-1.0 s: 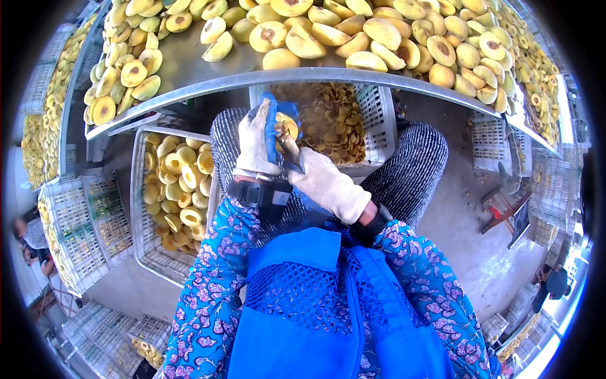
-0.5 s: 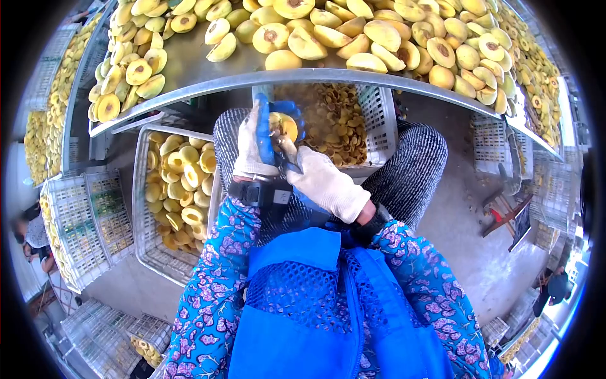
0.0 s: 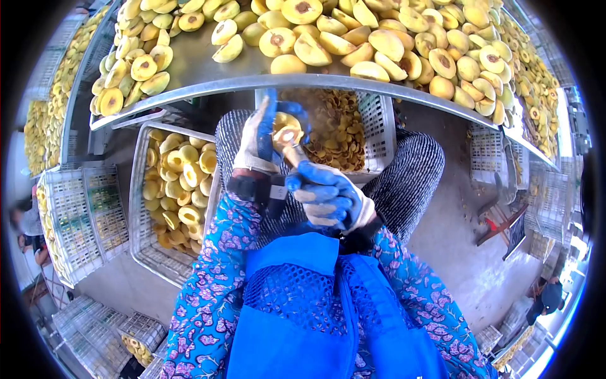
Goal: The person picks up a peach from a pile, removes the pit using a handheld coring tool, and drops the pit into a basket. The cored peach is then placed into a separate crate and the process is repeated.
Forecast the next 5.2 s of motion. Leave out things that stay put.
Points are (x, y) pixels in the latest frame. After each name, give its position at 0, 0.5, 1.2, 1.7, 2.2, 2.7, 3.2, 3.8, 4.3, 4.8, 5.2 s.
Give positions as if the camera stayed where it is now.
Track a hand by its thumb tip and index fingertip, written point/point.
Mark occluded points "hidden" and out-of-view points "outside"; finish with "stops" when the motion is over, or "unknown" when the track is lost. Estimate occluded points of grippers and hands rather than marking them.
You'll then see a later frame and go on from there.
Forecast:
handheld coring tool: (294, 153) (328, 148) (338, 137) (300, 127) (315, 111) (307, 137) (297, 155) (303, 155) (304, 157) (306, 165) (303, 160)
yellow peach half: (228, 49) (228, 49) (227, 38) (262, 103) (289, 132) (290, 119) (293, 131) (299, 133) (300, 135) (308, 147) (309, 137)
left hand: (274, 94)/(295, 108) (147, 139)/(142, 135) (227, 37)/(225, 29) (230, 94)/(256, 82) (280, 117)/(294, 103) (267, 100)/(290, 94) (276, 105)/(288, 112) (288, 108)/(296, 115) (290, 108)/(297, 114) (309, 124)/(312, 125) (290, 105)/(299, 112)
right hand: (309, 165)/(295, 187) (324, 162)/(326, 165) (331, 152)/(331, 157) (293, 155)/(307, 153) (309, 130)/(322, 126) (301, 162)/(314, 156) (293, 179)/(299, 177) (295, 175)/(301, 181) (295, 175)/(299, 179) (311, 176)/(307, 187) (321, 174)/(309, 190)

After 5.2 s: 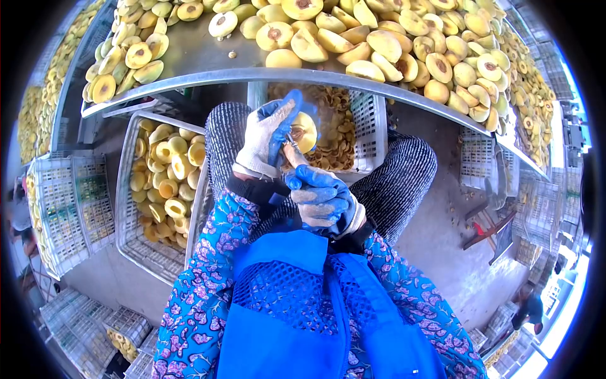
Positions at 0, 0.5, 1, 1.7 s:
handheld coring tool: (294, 155) (316, 150) (327, 145) (347, 131)
yellow peach half: (275, 36) (275, 36) (258, 39) (234, 45)
left hand: (283, 99)/(292, 107) (154, 105)/(147, 101) (280, 38)/(289, 16) (224, 35)/(224, 28)
right hand: (311, 170)/(299, 187) (312, 163)/(319, 162) (322, 160)/(326, 164) (335, 147)/(337, 155)

